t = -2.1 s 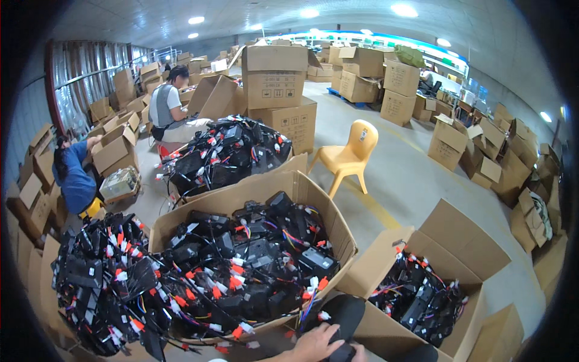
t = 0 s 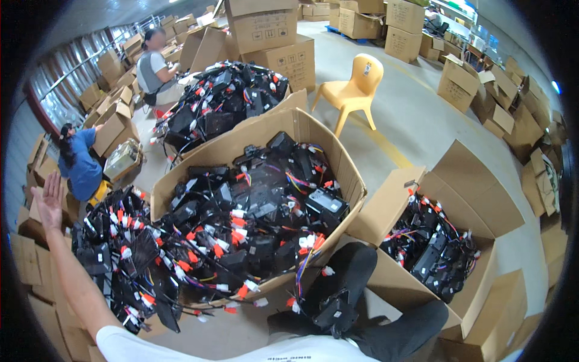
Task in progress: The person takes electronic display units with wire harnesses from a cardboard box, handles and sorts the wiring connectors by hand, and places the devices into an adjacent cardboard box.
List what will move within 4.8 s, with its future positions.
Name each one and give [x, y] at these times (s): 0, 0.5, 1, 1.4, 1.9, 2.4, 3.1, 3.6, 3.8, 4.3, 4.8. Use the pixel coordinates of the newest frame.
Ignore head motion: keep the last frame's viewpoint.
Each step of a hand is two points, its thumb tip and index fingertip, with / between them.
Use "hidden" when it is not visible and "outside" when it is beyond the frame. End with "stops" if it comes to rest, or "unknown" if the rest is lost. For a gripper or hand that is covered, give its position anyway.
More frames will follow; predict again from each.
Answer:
black display unit with wire harness: [335, 313] [335, 313] [335, 313] [335, 313] [345, 308] [371, 311] [360, 325] [396, 305] [431, 305] [508, 295] [478, 263]
wire harness with red and white connectors and small plastic bag: hidden hidden hidden hidden hidden hidden hidden hidden hidden [362, 274] [380, 257]
left hand: [42, 178]/[59, 163] [44, 177]/[61, 163] [58, 140]/[79, 130] [213, 221]/[216, 203] [347, 323]/[346, 300] [374, 317]/[375, 288] [369, 323]/[369, 304] [399, 309]/[403, 277] [433, 318]/[447, 281] [399, 296]/[406, 265] [382, 264]/[378, 266]

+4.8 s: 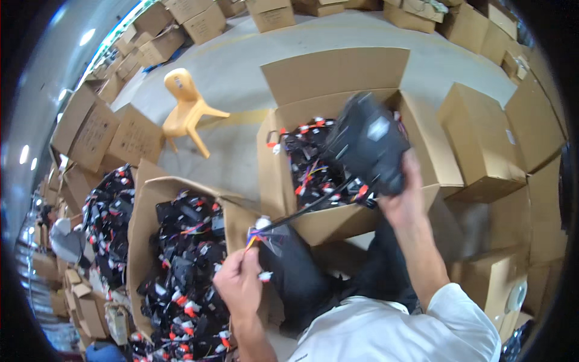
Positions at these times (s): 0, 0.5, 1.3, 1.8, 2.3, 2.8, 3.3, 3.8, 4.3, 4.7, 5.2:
black display unit with wire harness: [371, 145] [388, 123] [396, 130] [394, 149] [353, 288] [349, 276] stops
wire harness with red and white connectors and small plastic bag: [246, 253] [246, 271] [263, 278] [260, 288] [258, 298] [272, 282] [274, 309] [277, 320] [291, 303] [296, 303] [288, 310]
left hand: [254, 258]/[255, 260] [251, 272]/[251, 268] [293, 257]/[294, 253] [302, 286]/[297, 277] [296, 304]/[294, 302] [262, 309]/[258, 303] [279, 316]/[273, 304] [301, 329]/[297, 323] [296, 314]/[293, 307] [282, 319]/[280, 314] [269, 315]/[285, 313]
right hand: [406, 154]/[388, 145] [418, 133]/[401, 127] [422, 149]/[410, 138] [432, 160]/[418, 151] [352, 296]/[349, 270] [294, 281]/[291, 285] [291, 291]/[293, 293] [285, 325]/[282, 315] [292, 299]/[299, 309] [300, 294]/[297, 305] [302, 301]/[306, 311]

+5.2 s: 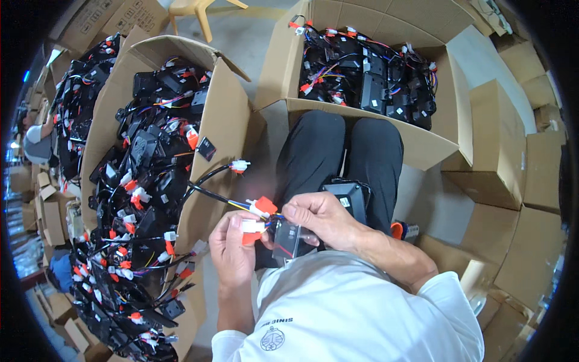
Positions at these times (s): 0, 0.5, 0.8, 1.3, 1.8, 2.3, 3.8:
wire harness with red and white connectors and small plastic bag: [262, 217] [265, 221] [270, 226] [282, 197] [281, 212] hidden hidden
left hand: [232, 217]/[256, 220] [232, 230]/[255, 226] [247, 238]/[261, 235] [299, 230]/[287, 211] [286, 236]/[286, 219] [282, 220]/[271, 209] [285, 264]/[273, 255]
right hand: [287, 208]/[285, 225] [298, 224]/[289, 224] [299, 208]/[299, 228] [305, 198]/[303, 221] [275, 227]/[265, 204] [289, 196]/[289, 199] [284, 284]/[292, 270]

